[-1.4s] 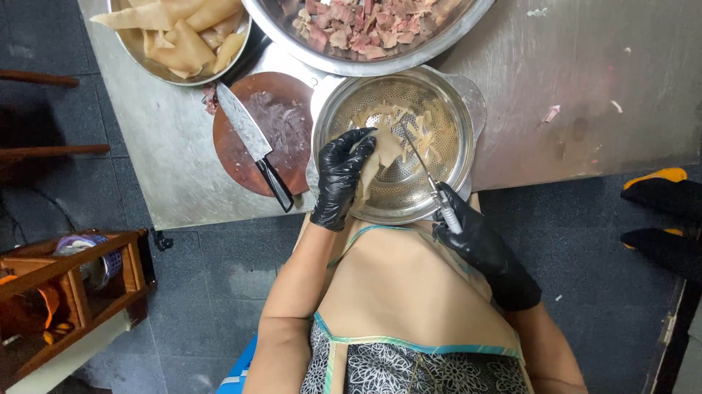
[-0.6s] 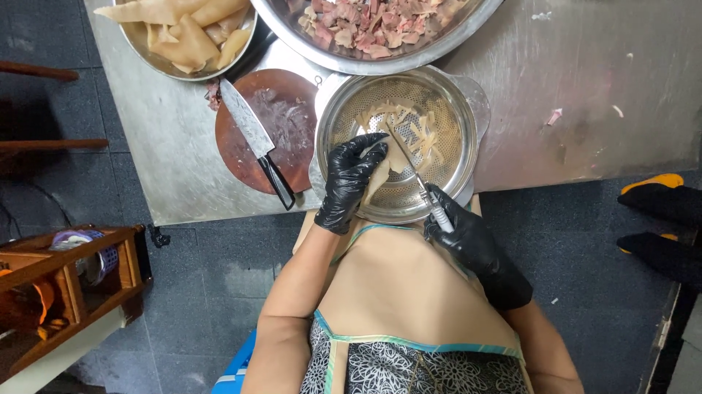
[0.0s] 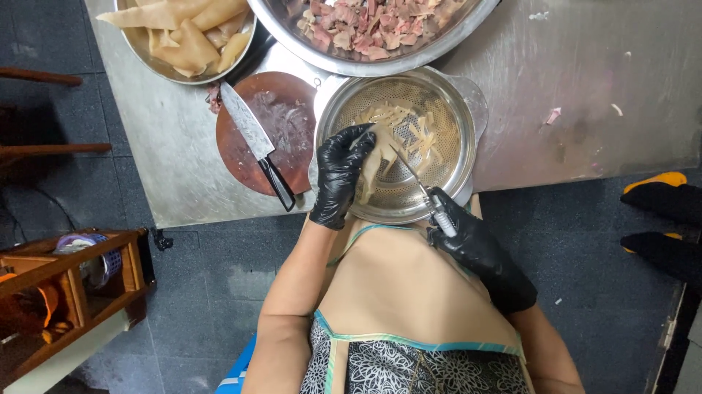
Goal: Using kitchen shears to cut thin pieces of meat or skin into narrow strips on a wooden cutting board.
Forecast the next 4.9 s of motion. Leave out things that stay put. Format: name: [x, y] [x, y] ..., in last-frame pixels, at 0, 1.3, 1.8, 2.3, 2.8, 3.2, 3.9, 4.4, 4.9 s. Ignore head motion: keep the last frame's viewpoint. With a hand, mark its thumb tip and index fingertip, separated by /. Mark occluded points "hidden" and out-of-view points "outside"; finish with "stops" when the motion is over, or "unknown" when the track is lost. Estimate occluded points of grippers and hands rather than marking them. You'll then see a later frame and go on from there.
thin beige sheet of skin: [376, 156] [377, 176] [377, 179] [381, 153] [380, 160] [385, 169] [380, 175] [378, 179] [382, 183]
left hand: [374, 134]/[371, 124] [382, 152]/[378, 140] [383, 154]/[379, 141] [376, 149]/[370, 129] [377, 145]/[370, 130] [384, 151]/[379, 135] [384, 156]/[379, 137] [384, 160]/[340, 106] [389, 171]/[355, 112]
right hand: [427, 230]/[434, 186] [423, 228]/[428, 184] [421, 226]/[428, 185] [430, 228]/[435, 192] [427, 227]/[433, 188] [425, 229]/[433, 188] [422, 232]/[431, 189] [424, 235]/[429, 199] [418, 234]/[422, 196]

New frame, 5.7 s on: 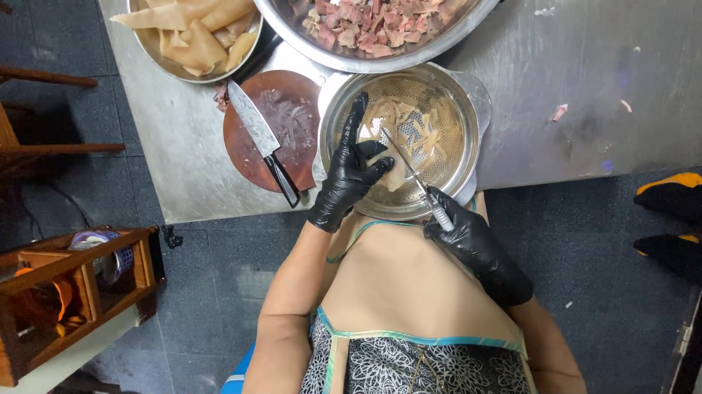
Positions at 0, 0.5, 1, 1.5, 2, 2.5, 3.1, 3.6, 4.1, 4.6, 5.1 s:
metal kitchen shears: [423, 192] [428, 193] [425, 191] [435, 195] [425, 194] [424, 195] [435, 188] [414, 190] [412, 184] [416, 173] [418, 168]
thin beige sheet of skin: [392, 171] [391, 167] [391, 170] [374, 173] [373, 182] [377, 189] [372, 156] [355, 106] [377, 119] [395, 124] [396, 143]
left hand: [394, 159]/[353, 104] [393, 156]/[358, 104] [390, 170]/[391, 150] [381, 151]/[381, 137] [386, 159]/[388, 152] [390, 161]/[393, 158] [362, 136]/[361, 126] [323, 90]/[322, 87] [343, 119]/[342, 104] [374, 119]/[374, 110] [395, 137]/[389, 127]
right hand: [420, 228]/[427, 189] [423, 228]/[432, 178] [424, 225]/[432, 185] [431, 234]/[437, 191] [424, 231]/[430, 189] [419, 229]/[425, 188] [431, 227]/[437, 186] [409, 232]/[414, 190] [403, 217]/[414, 180] [407, 205]/[420, 169] [412, 199]/[422, 173]

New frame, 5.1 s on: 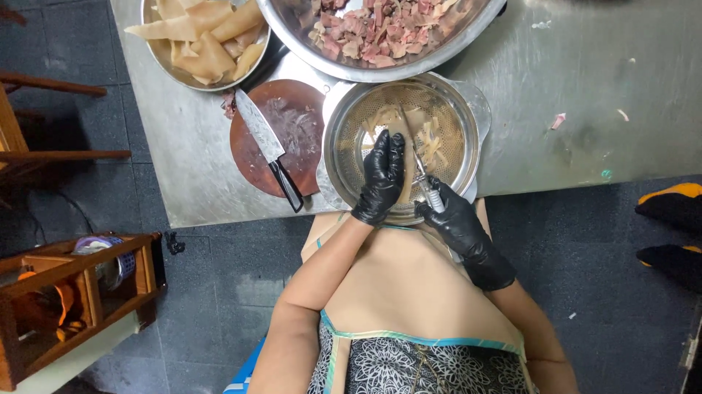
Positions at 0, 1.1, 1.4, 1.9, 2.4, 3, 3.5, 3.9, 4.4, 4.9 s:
metal kitchen shears: [422, 173] [432, 194] [430, 195] [425, 192] [435, 192] [429, 189] [425, 191] [432, 187] [430, 194] [427, 190]
thin beige sheet of skin: [401, 148] [378, 168] [376, 168] [380, 171] [381, 169] [383, 171] [388, 173] [384, 166] [381, 159] [385, 166]
left hand: [401, 142]/[394, 132] [373, 155]/[379, 144] [369, 155]/[375, 146] [376, 161]/[382, 152] [374, 156]/[380, 149] [379, 157]/[383, 149] [385, 157]/[389, 146] [374, 164]/[377, 155] [372, 159]/[374, 153] [377, 163]/[378, 156]
right hand: [416, 203]/[426, 178] [431, 230]/[437, 189] [428, 237]/[432, 192] [425, 232]/[427, 191] [428, 229]/[436, 189] [428, 222]/[434, 191] [418, 227]/[424, 189] [424, 216]/[432, 187] [426, 233]/[433, 193] [418, 226]/[423, 191]

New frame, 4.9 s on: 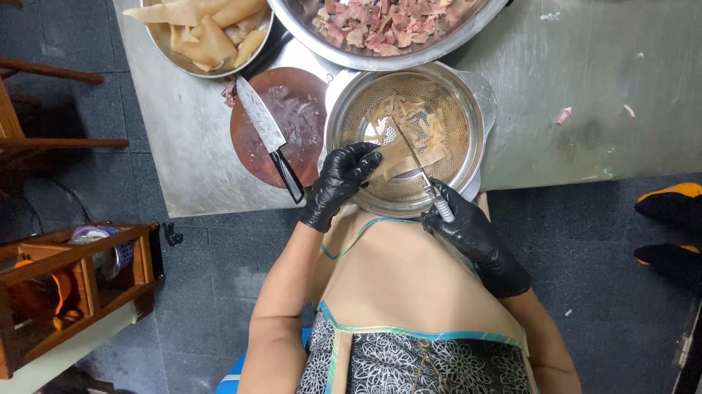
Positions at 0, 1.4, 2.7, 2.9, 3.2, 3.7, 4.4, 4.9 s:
thin beige sheet of skin: [387, 158] [387, 156] [389, 158] [389, 155] [383, 150] [389, 156] [376, 149] [382, 150]
left hand: [379, 155]/[380, 148] [380, 148]/[382, 144] [387, 152]/[389, 149] [383, 144]/[385, 142] [376, 140]/[379, 138] [387, 147]/[388, 141] [374, 144]/[376, 142] [380, 148]/[381, 150]

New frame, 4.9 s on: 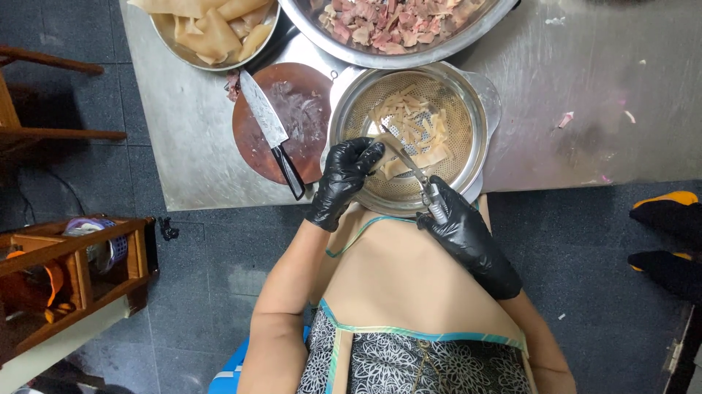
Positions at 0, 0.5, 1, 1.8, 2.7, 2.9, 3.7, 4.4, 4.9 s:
right hand: [413, 219]/[425, 175] [417, 217]/[428, 179] [415, 209]/[427, 175] [421, 222]/[435, 180] [410, 220]/[419, 182] [412, 215]/[421, 179] [416, 215]/[425, 190] stops

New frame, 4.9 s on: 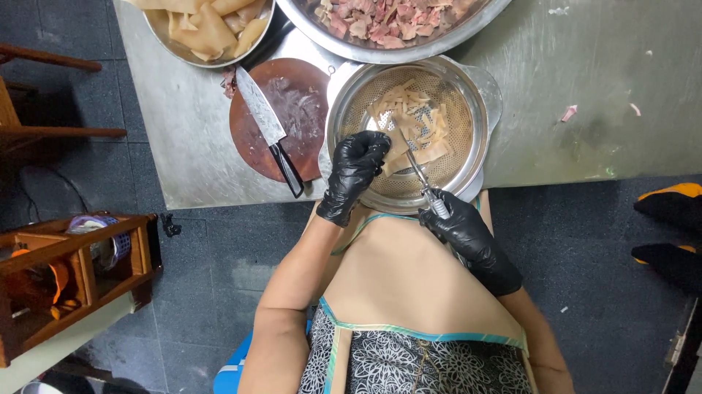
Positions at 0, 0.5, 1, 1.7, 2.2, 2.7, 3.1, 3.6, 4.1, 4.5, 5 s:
left hand: [388, 139]/[389, 141] [383, 135]/[385, 139] [388, 140]/[388, 139] [390, 146]/[388, 142] [389, 147]/[383, 131] [383, 139]/[366, 108] [387, 147]/[367, 113] [381, 140]/[361, 107] [389, 146]/[371, 113] [382, 141]/[365, 106] [388, 150]/[374, 112]

